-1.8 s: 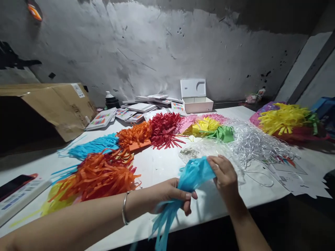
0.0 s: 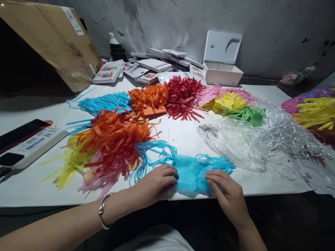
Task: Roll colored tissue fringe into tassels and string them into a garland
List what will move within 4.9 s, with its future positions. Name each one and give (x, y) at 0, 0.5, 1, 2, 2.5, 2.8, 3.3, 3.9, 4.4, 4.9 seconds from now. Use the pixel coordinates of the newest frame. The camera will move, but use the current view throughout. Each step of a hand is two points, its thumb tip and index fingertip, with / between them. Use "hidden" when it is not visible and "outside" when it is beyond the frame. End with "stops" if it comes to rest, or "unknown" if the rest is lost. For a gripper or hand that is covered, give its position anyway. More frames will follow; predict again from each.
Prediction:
light blue tissue fringe: (189, 174) (190, 170) (187, 169) (184, 171) (181, 174) (186, 174) (185, 171) (186, 172) (183, 173) (181, 171)
left hand: (175, 184)/(178, 188) (178, 178)/(178, 185) (177, 177)/(178, 183) (173, 183)/(179, 185) (152, 156)/(160, 155) (177, 186)/(185, 182) (175, 166)/(173, 168) (180, 170)/(185, 163) (175, 173)/(175, 176) (174, 165)/(172, 168)
right hand: (210, 180)/(205, 178) (223, 133)/(218, 131) (207, 136)/(205, 133) (194, 178)/(187, 180) (197, 184)/(187, 180) (194, 185)/(185, 182) (197, 166)/(196, 163) (192, 173)/(187, 174) (193, 176)/(190, 178) (187, 171)/(185, 173)

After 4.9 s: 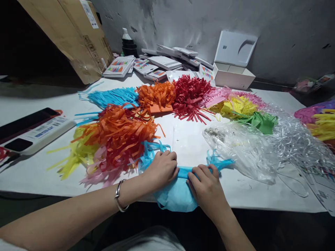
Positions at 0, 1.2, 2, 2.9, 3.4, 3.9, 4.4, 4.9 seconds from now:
light blue tissue fringe: (184, 174) (187, 176) (185, 174) (184, 177) (185, 175) (190, 165) (265, 163) (235, 196)
light blue tissue fringe: hidden hidden hidden hidden hidden (176, 187) (182, 158) (172, 152)
left hand: (178, 167)/(174, 169) (178, 171)/(177, 175) (176, 175)/(175, 179) (177, 175)/(175, 179) (179, 178)/(175, 183) (184, 196)/(189, 186) (178, 158)/(181, 155) (255, 210)/(237, 206)
right hand: (191, 175)/(188, 177) (198, 177)/(193, 180) (194, 180)/(189, 178) (194, 179)/(190, 183) (194, 179)/(187, 182) (196, 167)/(192, 170) (308, 178)/(308, 176) (259, 210)/(241, 197)

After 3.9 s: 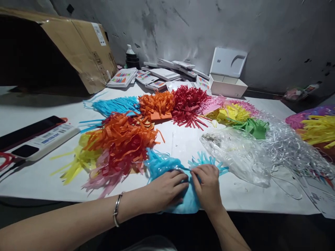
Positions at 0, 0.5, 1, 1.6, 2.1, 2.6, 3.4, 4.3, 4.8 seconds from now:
light blue tissue fringe: (188, 169) (260, 165) (228, 194) (200, 227) (204, 223) (198, 230) (202, 222) hidden hidden
light blue tissue fringe: (175, 192) (181, 163) (171, 157) stops
left hand: (182, 200)/(187, 189) (177, 162)/(180, 160) (242, 203)/(231, 203) (229, 228)/(219, 222) (225, 219)/(214, 210) (219, 208)/(205, 208) (223, 205)/(205, 203) (246, 166)/(242, 169) (234, 151)/(234, 155)
right hand: (194, 171)/(190, 173) (294, 178)/(294, 175) (248, 204)/(233, 194) (237, 212)/(228, 202) (223, 210)/(219, 210) (216, 210)/(210, 200) (218, 206)/(210, 199) unknown

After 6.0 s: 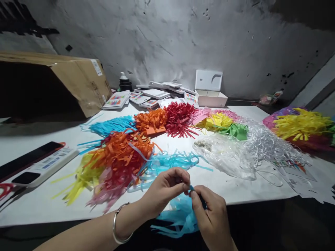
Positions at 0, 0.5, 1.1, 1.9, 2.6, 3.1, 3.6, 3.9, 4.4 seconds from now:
light blue tissue fringe: (182, 213) (177, 217) (178, 215) (171, 217) (107, 152) stops
light blue tissue fringe: (166, 165) (166, 165) (166, 165) (166, 165) (158, 145) (166, 153) (177, 185) (182, 188) (183, 187)
left hand: (190, 186)/(188, 184) (181, 197)/(181, 197) (181, 202)/(179, 200) (176, 202)/(175, 197) (92, 124)/(99, 126) (164, 148)/(164, 151) (172, 202)/(173, 205) (172, 202)/(175, 206) (176, 199)/(179, 194)
right hand: (195, 193)/(190, 203) (185, 201)/(184, 214) (182, 205)/(184, 221) (176, 205)/(174, 201) (165, 141)/(161, 134) (168, 161)/(168, 157) (184, 198)/(189, 201) (196, 192)/(193, 182) (192, 182)/(195, 170)

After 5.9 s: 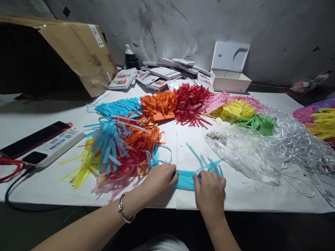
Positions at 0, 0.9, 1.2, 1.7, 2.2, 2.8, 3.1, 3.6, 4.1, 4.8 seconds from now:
light blue tissue fringe: (185, 179) (181, 187) (183, 186) (183, 186) (180, 193) (181, 192) (179, 207) (181, 205) (203, 221) (255, 180)
left hand: (175, 173)/(172, 178) (173, 185)/(172, 189) (177, 177)/(172, 181) (178, 186)/(182, 182) (173, 193)/(174, 195) (176, 197)/(178, 196) (174, 206)/(173, 209) (174, 198)/(177, 204) (194, 224)/(184, 220) (237, 165)/(230, 167)
right hand: (198, 173)/(198, 177) (194, 190)/(192, 194) (195, 181)/(194, 189) (190, 187)/(187, 193) (194, 195)/(189, 194) (187, 201)/(184, 197) (190, 207)/(188, 212) (193, 207)/(184, 205) (204, 219)/(194, 217) (238, 168)/(238, 155)

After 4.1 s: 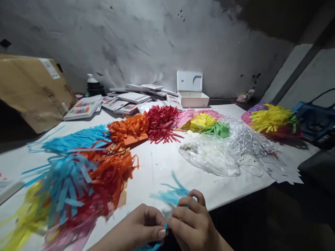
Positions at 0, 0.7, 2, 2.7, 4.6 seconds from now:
light blue tissue fringe: (167, 220) (196, 179) (194, 184) (155, 233) hidden
left hand: (169, 234)/(162, 240) (200, 168)/(196, 171) (200, 164)/(196, 167) (154, 206)/(159, 208) (165, 164)/(172, 159)
right hand: (175, 224)/(167, 227) (201, 170)/(199, 159) (202, 171)/(197, 179) (163, 214)/(167, 230) (238, 164)/(234, 159)

